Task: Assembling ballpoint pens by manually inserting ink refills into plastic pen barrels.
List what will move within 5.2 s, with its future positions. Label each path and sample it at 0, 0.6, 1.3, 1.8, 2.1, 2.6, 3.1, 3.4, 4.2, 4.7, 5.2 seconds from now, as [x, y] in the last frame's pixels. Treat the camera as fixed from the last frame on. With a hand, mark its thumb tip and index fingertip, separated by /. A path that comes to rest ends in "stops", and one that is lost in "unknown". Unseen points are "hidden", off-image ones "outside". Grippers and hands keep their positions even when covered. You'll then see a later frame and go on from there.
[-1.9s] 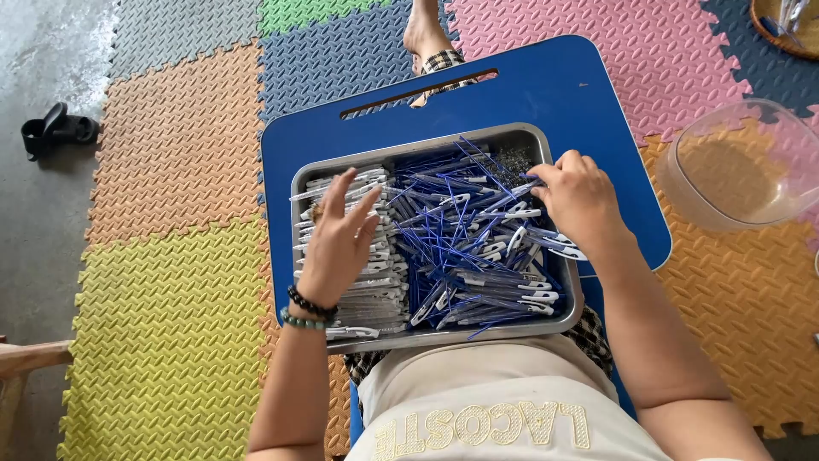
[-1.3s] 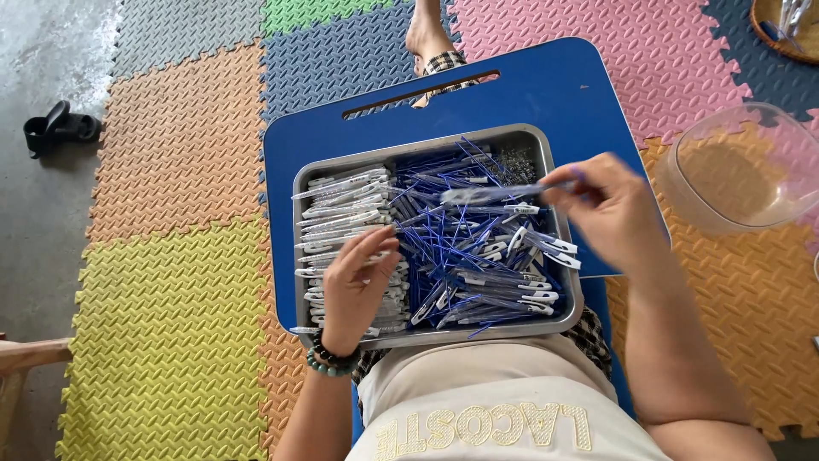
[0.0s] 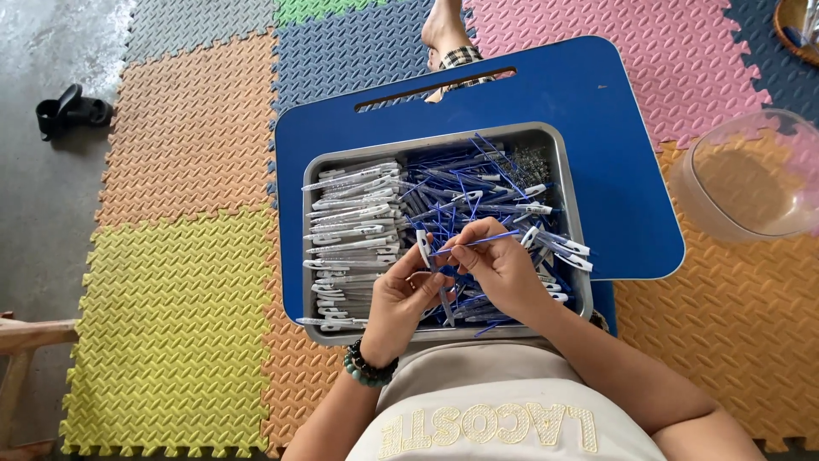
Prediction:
clear pen barrel with white clip: [434, 271] [440, 275] [441, 278] [443, 289] [432, 306] [423, 305] [396, 305] [393, 308] [384, 309] [328, 239] [359, 182]
blue ink refill: [484, 241] [488, 263] [490, 270] [498, 226] [566, 182] [487, 239] [493, 237] [486, 243] [507, 224] [580, 152] [540, 170]
blue ink refill: hidden hidden hidden hidden hidden hidden [447, 252] [448, 252] [475, 227] [598, 171] hidden
left hand: [439, 276]/[427, 238] [446, 282]/[431, 242] [443, 283]/[431, 246] [447, 296]/[445, 256] [438, 313]/[440, 275] [429, 298]/[427, 251] [402, 283]/[415, 284] [398, 284]/[413, 286] [389, 286]/[402, 285] [335, 247]/[322, 224] [352, 192]/[352, 173]
right hand: [458, 248]/[461, 245] [445, 269]/[454, 263] [446, 273]/[454, 266] [450, 236]/[449, 243] [520, 167]/[507, 176] [444, 246]/[433, 263] [457, 236]/[435, 244] [458, 244]/[446, 246] [480, 224]/[467, 230] [565, 150]/[555, 150] [515, 205]/[516, 181]

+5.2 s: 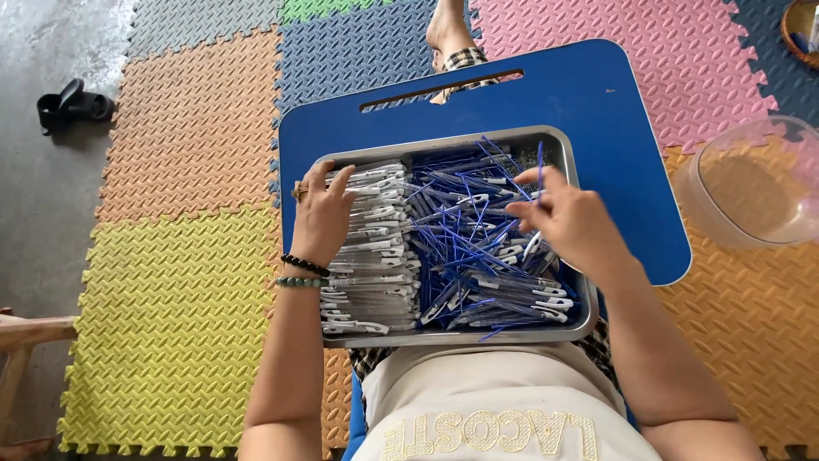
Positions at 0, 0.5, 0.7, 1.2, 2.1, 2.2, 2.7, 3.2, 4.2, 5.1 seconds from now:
clear pen barrel with white clip: [512, 210] [508, 211] [508, 209] [515, 212] [427, 265] [424, 263] [438, 273] [438, 276] [447, 296] [436, 318]
blue ink refill: [540, 169] [563, 171] [574, 171] [601, 173] [524, 184] [521, 189] [490, 248] [490, 263] [508, 229] [559, 206]
left hand: [351, 191]/[351, 172] [374, 195]/[356, 168] [376, 190]/[358, 164] [369, 192]/[359, 163] [421, 259]/[432, 236] [419, 259]/[431, 237] [431, 275]/[441, 251] [433, 279]/[437, 249] [441, 294]/[451, 266] [431, 315]/[454, 295]
right hand: [515, 205]/[516, 180] [551, 222]/[554, 206] [553, 219]/[555, 207] [558, 198]/[559, 185] [515, 195]/[484, 217] [510, 200]/[486, 231] [446, 266]/[451, 256] [445, 267]/[453, 264] [460, 232]/[457, 242] [511, 194]/[495, 195]

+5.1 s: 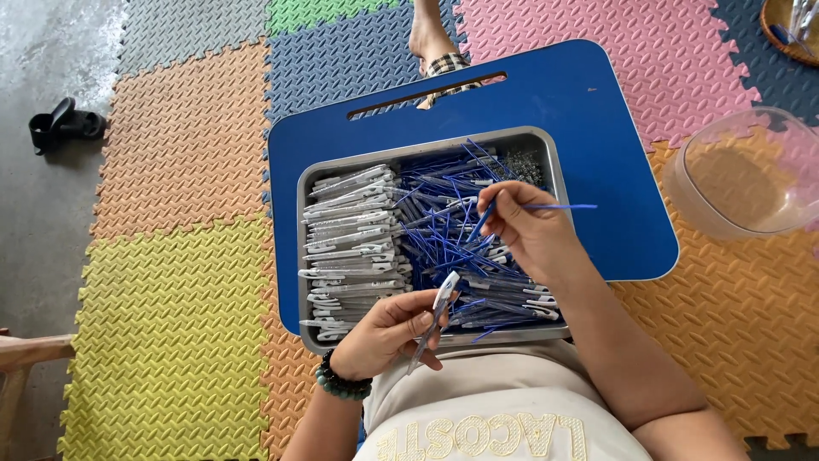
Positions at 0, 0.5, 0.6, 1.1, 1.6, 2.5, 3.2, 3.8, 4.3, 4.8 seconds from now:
clear pen barrel with white clip: [433, 320] [420, 308] [419, 307] [406, 311] [399, 320] [346, 184] hidden hidden hidden hidden
clear pen barrel with white clip: [445, 208] [445, 208] [445, 208] [445, 208] [445, 208] [445, 208] [450, 207] [438, 227] [438, 243] [440, 261]
blue ink refill: [550, 206] hidden hidden hidden hidden [558, 142] [557, 169] [553, 166] [510, 239] [507, 259]
blue ink refill: hidden hidden hidden [444, 260] [454, 247] hidden hidden hidden hidden hidden
left hand: [427, 317]/[450, 297] [415, 301]/[417, 261] [414, 299]/[424, 270] [407, 284]/[418, 282] [400, 293]/[409, 291] [334, 192]/[347, 181] [446, 212]/[446, 208] [433, 225]/[426, 199] [444, 264]/[424, 217] [445, 283]/[426, 237]
right hand: [503, 195]/[488, 196] [453, 247]/[456, 199] [461, 235]/[448, 220] [452, 244]/[436, 239] [467, 229]/[445, 240] [550, 136]/[539, 145] [530, 180]/[527, 173] [507, 178]/[511, 180] [450, 246]/[463, 238] [447, 260]/[456, 254]

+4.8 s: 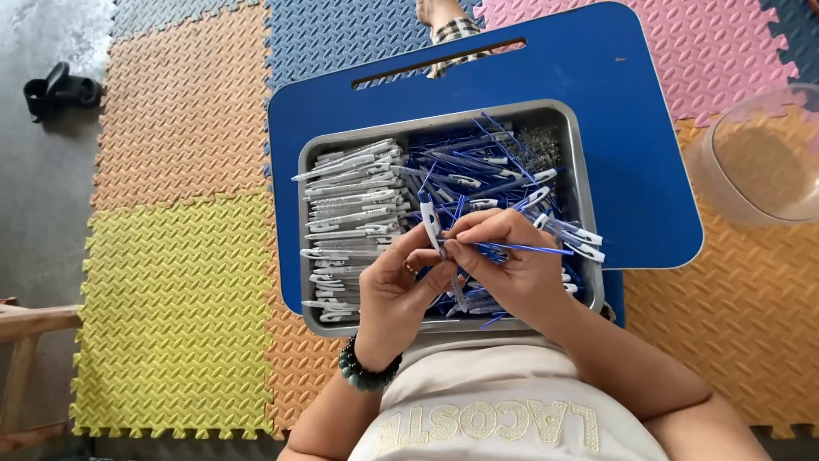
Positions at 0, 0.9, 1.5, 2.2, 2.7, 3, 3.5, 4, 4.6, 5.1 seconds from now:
clear pen barrel with white clip: [443, 251] [453, 287] [425, 312] [424, 284] [391, 296] [383, 296] [340, 169] hidden hidden hidden
clear pen barrel with white clip: hidden hidden hidden hidden hidden hidden hidden hidden [460, 158] [438, 260]
blue ink refill: [514, 247] [506, 218] [566, 159] [525, 168] [468, 253] [471, 249] [572, 116] [530, 131] [475, 150] [502, 198]
left hand: [450, 270]/[431, 223] [449, 296]/[444, 251] [429, 320]/[435, 271] [425, 279]/[423, 252] [398, 270]/[411, 269] [390, 272]/[403, 274] [335, 170]/[337, 157] [381, 175]/[363, 149] [375, 177]/[364, 143] [422, 241]/[428, 207]
right hand: [452, 248]/[462, 241] [447, 225]/[447, 231] [524, 150]/[509, 156] [492, 170]/[477, 178] [453, 231]/[422, 243] [446, 249]/[423, 244] [541, 128]/[548, 126] [475, 150]/[474, 142] [453, 160]/[450, 150] [500, 201]/[469, 213]

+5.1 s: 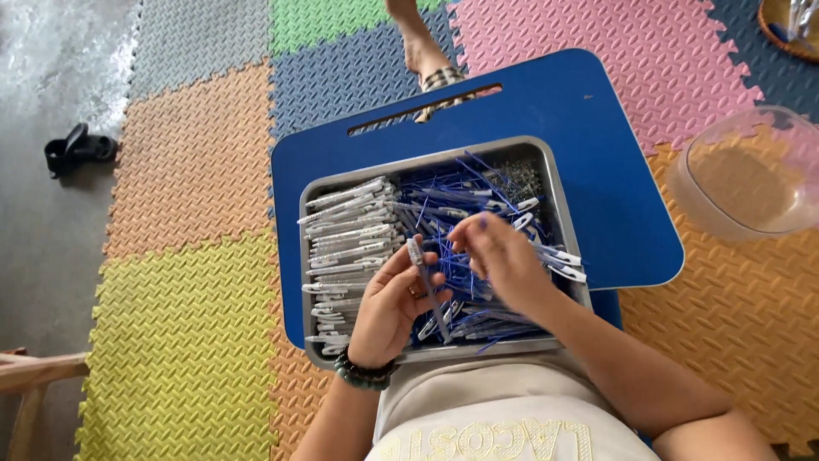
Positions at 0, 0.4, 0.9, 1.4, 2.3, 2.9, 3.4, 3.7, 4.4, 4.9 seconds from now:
clear pen barrel with white clip: [429, 287] [442, 293] [438, 298] [438, 299] [440, 299] [442, 299] [440, 331] [423, 329] [380, 340] [374, 338]
blue ink refill: [482, 225] [490, 246] [490, 289] [492, 290] [496, 281] [495, 260] [527, 207] [507, 210] [489, 245] [476, 257]
left hand: [412, 270]/[417, 237] [441, 293]/[431, 249] [439, 307]/[425, 258] [437, 306]/[424, 257] [442, 301]/[426, 259] [439, 296]/[431, 260] [441, 327]/[447, 290] [422, 321]/[421, 272] [389, 306]/[402, 308] [381, 307]/[395, 307]
right hand: [480, 229]/[453, 241] [467, 255]/[458, 263] [446, 298]/[450, 290] [448, 305]/[457, 290] [443, 291]/[451, 288] [453, 271]/[449, 257] [479, 207]/[470, 216] [459, 230]/[457, 212] [458, 238]/[441, 253] [448, 264]/[427, 268]

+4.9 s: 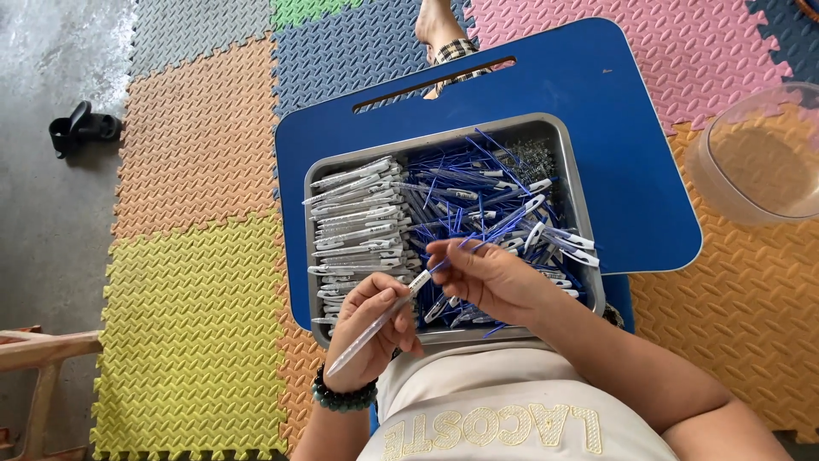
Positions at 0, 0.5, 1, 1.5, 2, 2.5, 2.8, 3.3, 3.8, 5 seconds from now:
clear pen barrel with white clip: [379, 321] [380, 324] [327, 214] [349, 194] hidden hidden hidden hidden hidden hidden
clear pen barrel with white clip: [442, 192] [442, 192] [442, 192] [442, 192] [442, 192] [443, 196] [414, 204] [421, 270] [431, 279] [450, 295]
blue ink refill: [484, 241] [488, 235] [572, 137] [582, 141] [592, 146] [612, 161] [567, 153] [492, 225] [493, 275] [502, 220]
blue ink refill: [450, 256] [455, 248] [587, 149] hidden hidden hidden hidden hidden hidden hidden
left hand: [386, 291]/[400, 291] [385, 292]/[400, 292] [332, 206]/[317, 183] [330, 187]/[316, 190] [425, 192]/[431, 191] [430, 197]/[444, 195] [418, 207]/[426, 185] [424, 279]/[416, 244] [440, 294]/[428, 255] [453, 302]/[448, 261]
right hand: [455, 248]/[433, 252] [465, 232]/[449, 247] [556, 133]/[548, 142] [490, 177]/[501, 183] [583, 142]/[541, 184] [567, 155]/[549, 159] [524, 175]/[530, 181] [447, 246]/[451, 239] [442, 281]/[446, 275] [450, 232]/[447, 238]

